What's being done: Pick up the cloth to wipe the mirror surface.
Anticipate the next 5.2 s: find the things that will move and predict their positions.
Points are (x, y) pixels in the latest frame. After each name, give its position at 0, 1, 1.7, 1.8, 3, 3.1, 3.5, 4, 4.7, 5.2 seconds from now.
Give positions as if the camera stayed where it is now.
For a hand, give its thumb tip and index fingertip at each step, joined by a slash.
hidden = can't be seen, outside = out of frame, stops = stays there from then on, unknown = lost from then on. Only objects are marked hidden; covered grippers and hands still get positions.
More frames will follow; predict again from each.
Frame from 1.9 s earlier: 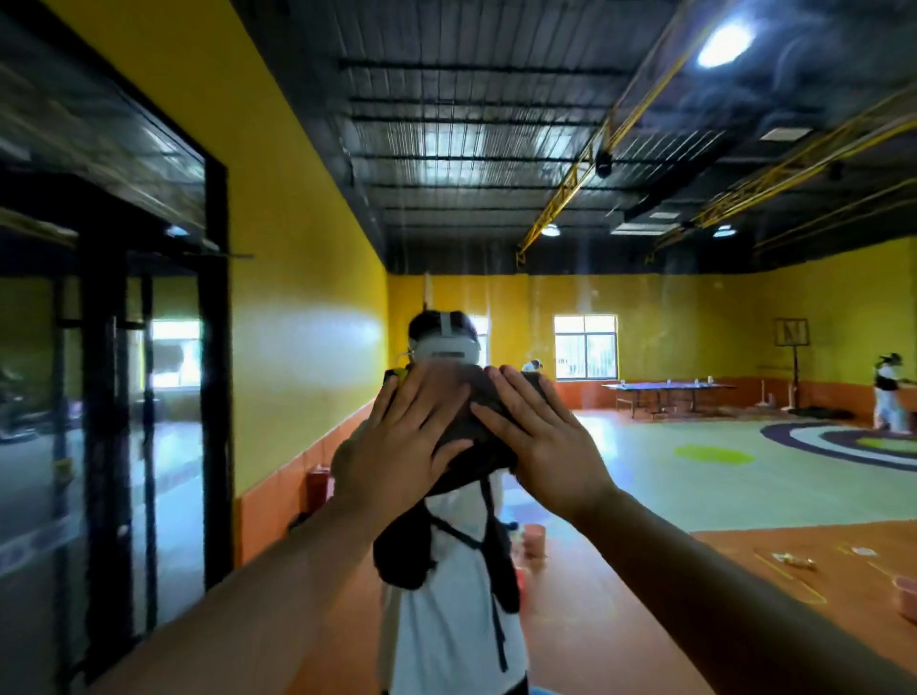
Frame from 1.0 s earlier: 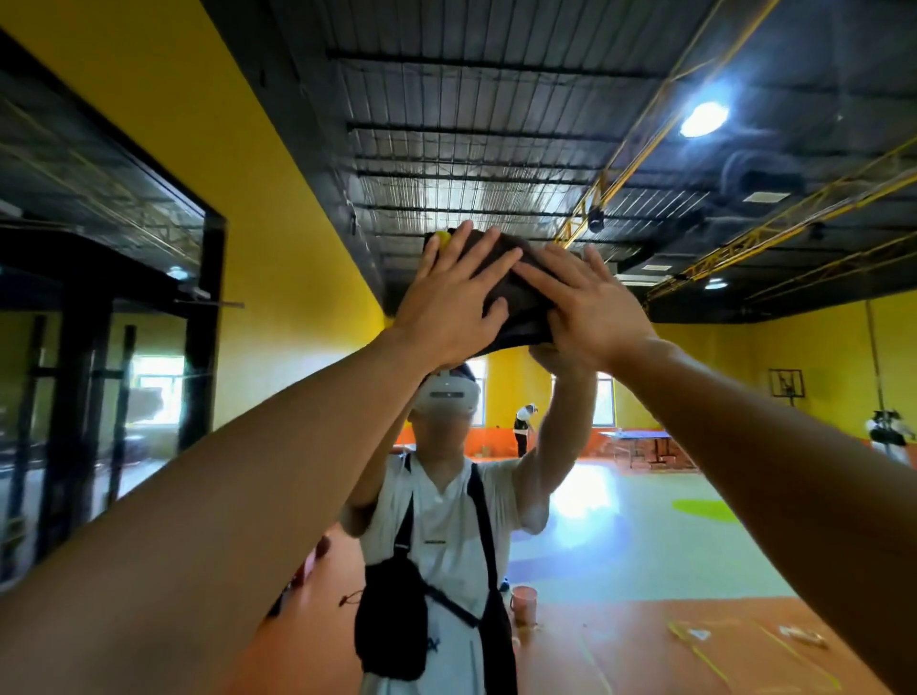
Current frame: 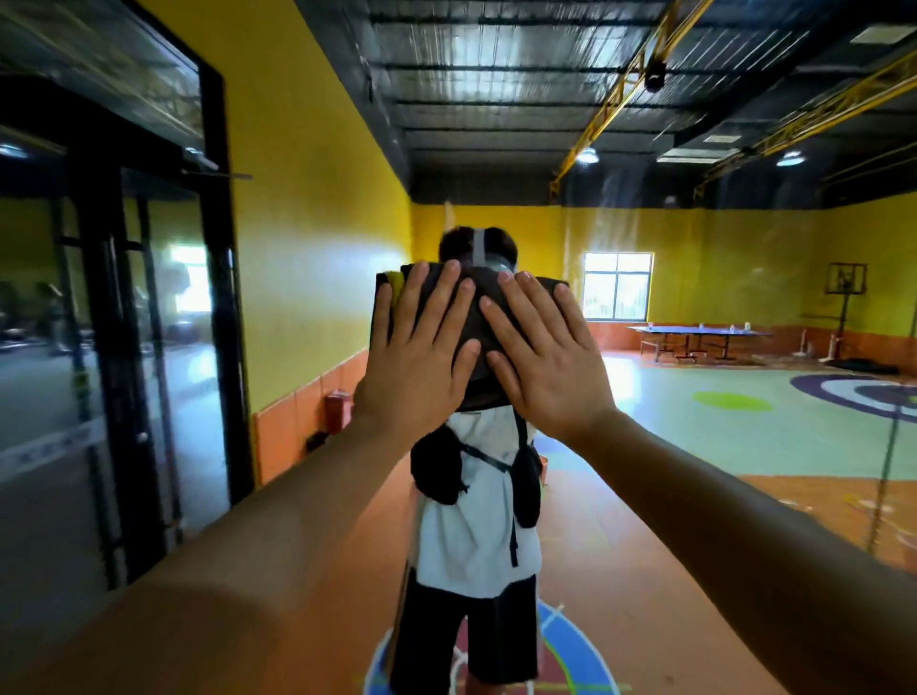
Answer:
dark gray cloth with yellow trim: (473, 337) outside outside outside (560, 282) (570, 241) (605, 71) (700, 81) (693, 333) (651, 635)
left hand: (469, 337)/(459, 279) outside outside outside (569, 304)/(555, 239) (578, 253)/(564, 189) (620, 77)/(606, 2) (722, 62)/outside (695, 331)/(691, 274) (653, 652)/(648, 597)
right hand: (499, 342)/(497, 291) outside outside outside (603, 319)/(578, 258) (602, 273)/(583, 212) (649, 109)/(619, 44) (751, 71)/(730, 22) (716, 339)/(718, 287) (662, 657)/(655, 607)

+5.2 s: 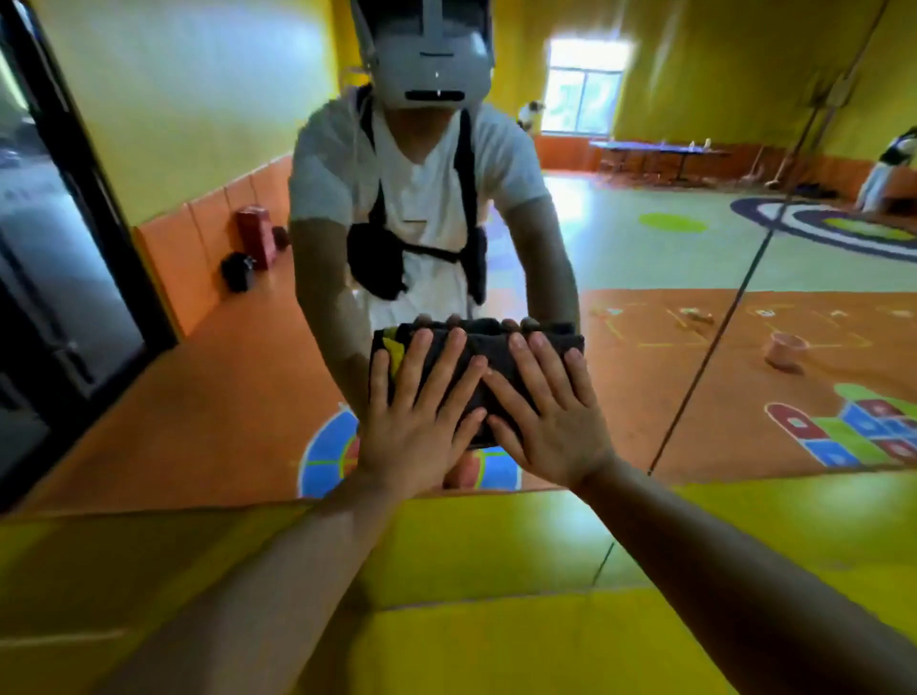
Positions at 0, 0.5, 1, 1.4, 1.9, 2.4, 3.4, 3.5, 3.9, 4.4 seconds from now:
dark gray cloth with yellow trim: (479, 387) (456, 554) (468, 582) (513, 532) (577, 278) outside outside outside outside (701, 310)
left hand: (482, 404)/(477, 347) (453, 572)/(452, 542) (456, 597)/(465, 574) (514, 561)/(510, 514) (583, 319)/(574, 221) outside unknown
right hand: (490, 408)/(484, 357) (475, 568)/(461, 545) (500, 596)/(478, 582) (552, 546)/(524, 529) (650, 314)/(613, 245) outside unknown

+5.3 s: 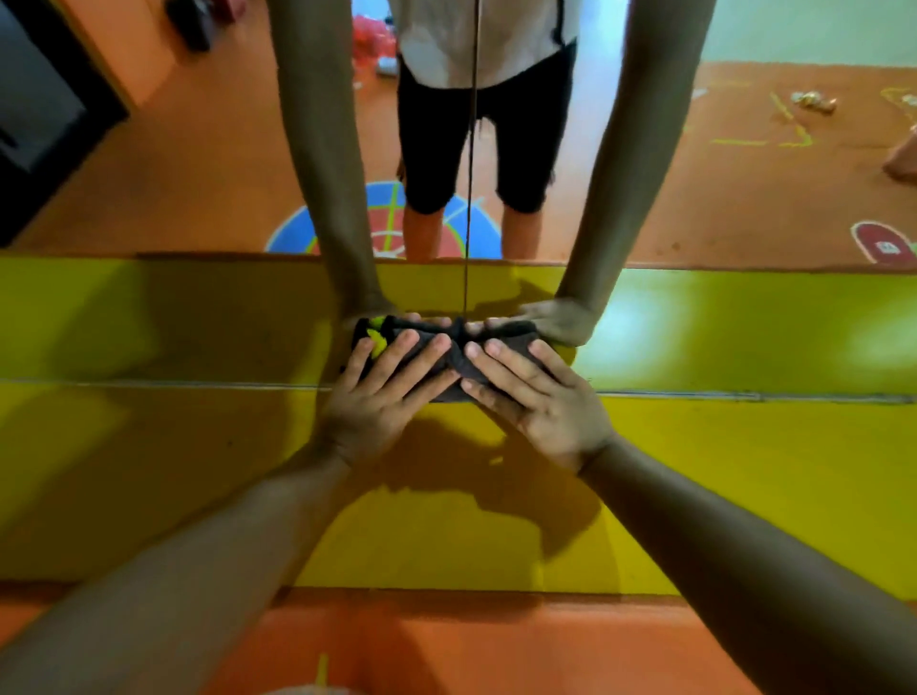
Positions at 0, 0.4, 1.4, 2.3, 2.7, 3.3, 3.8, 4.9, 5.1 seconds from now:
dark gray cloth with yellow trim: (450, 364) (527, 354) hidden hidden hidden hidden hidden (684, 374) (743, 366)
left hand: (431, 381)/(452, 352) (489, 372)/(528, 340) unknown
right hand: (496, 387)/(467, 365) (588, 374)/(548, 350) unknown

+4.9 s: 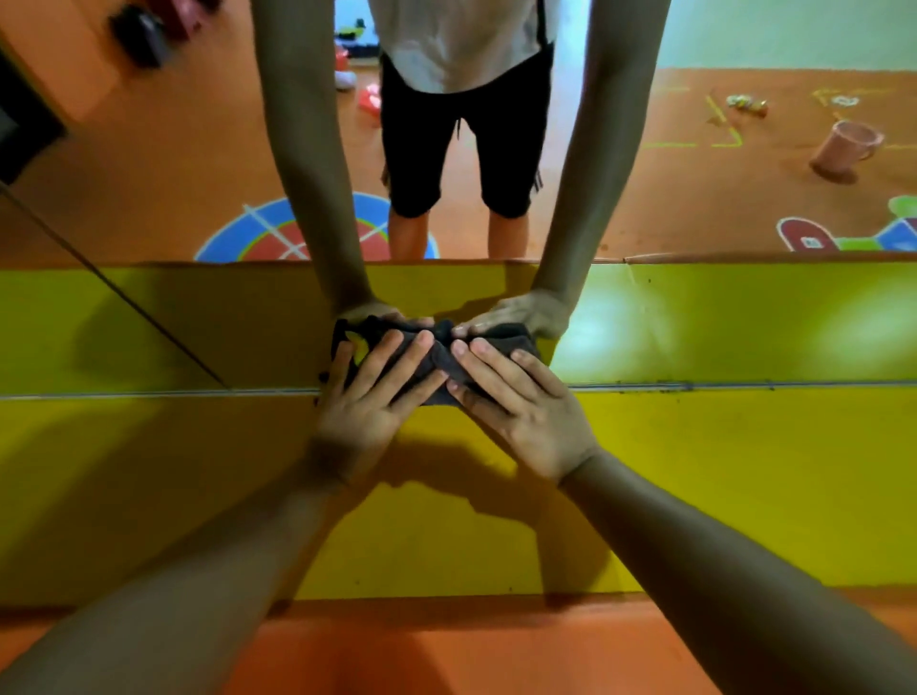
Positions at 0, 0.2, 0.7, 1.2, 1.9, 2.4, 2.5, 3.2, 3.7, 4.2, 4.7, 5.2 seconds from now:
dark gray cloth with yellow trim: (436, 365) (475, 354) outside hidden hidden hidden hidden hidden hidden (745, 202) (623, 359) (764, 339)
left hand: (420, 391)/(440, 359) (452, 376)/(480, 342) unknown
right hand: (478, 392)/(454, 369) (528, 376)/(500, 354) outside unknown

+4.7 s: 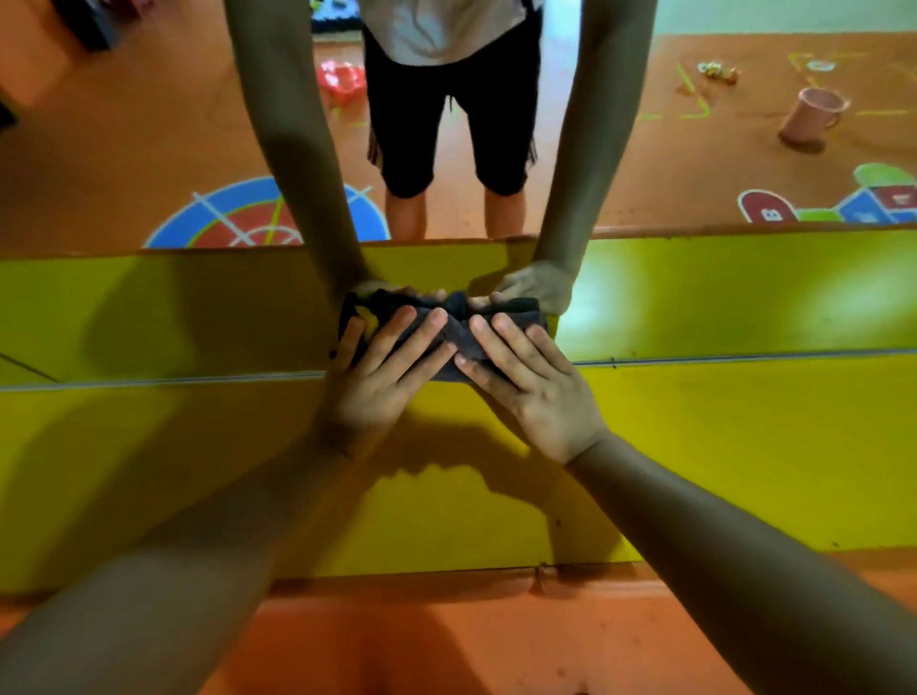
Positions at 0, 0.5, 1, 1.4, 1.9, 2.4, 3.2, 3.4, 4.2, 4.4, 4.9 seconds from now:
dark gray cloth with yellow trim: (441, 340) (557, 315) outside hidden hidden hidden hidden hidden hidden hidden outside
left hand: (427, 361)/(446, 330) (517, 334)/(567, 294) unknown
right hand: (492, 367)/(466, 340) (631, 347)/(587, 321) unknown

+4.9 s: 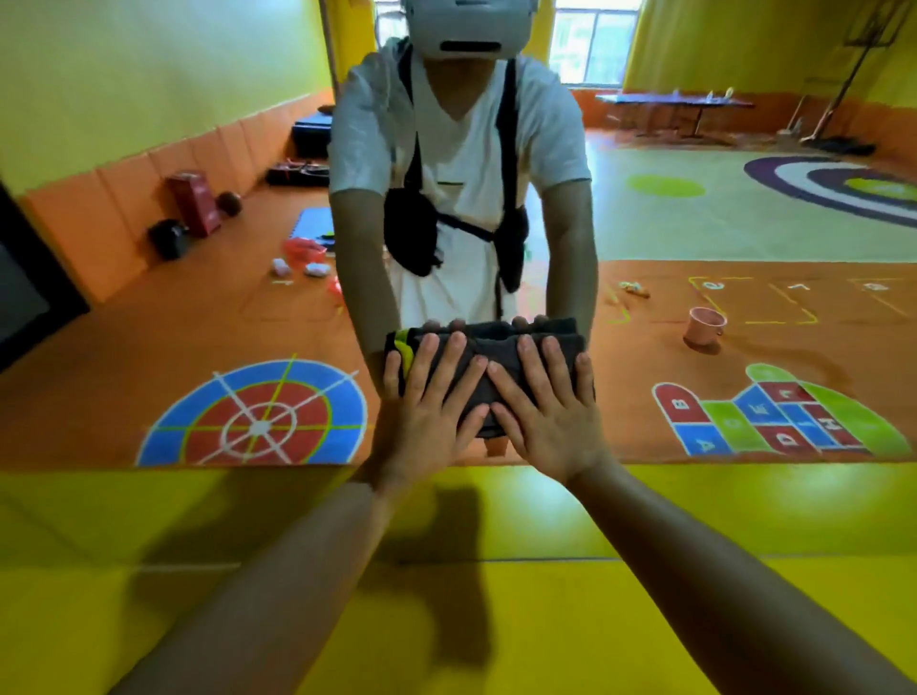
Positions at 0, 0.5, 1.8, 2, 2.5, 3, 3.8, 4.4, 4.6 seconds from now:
dark gray cloth with yellow trim: (484, 380) (468, 516) (588, 278) (639, 109) outside hidden outside outside (846, 59)
left hand: (484, 402)/(479, 346) (467, 535)/(458, 500) (605, 305)/(607, 213) (663, 132)/outside outside unknown
right hand: (498, 399)/(494, 353) (475, 531)/(468, 508) (643, 311)/(627, 249) (698, 135)/(696, 28) outside unknown

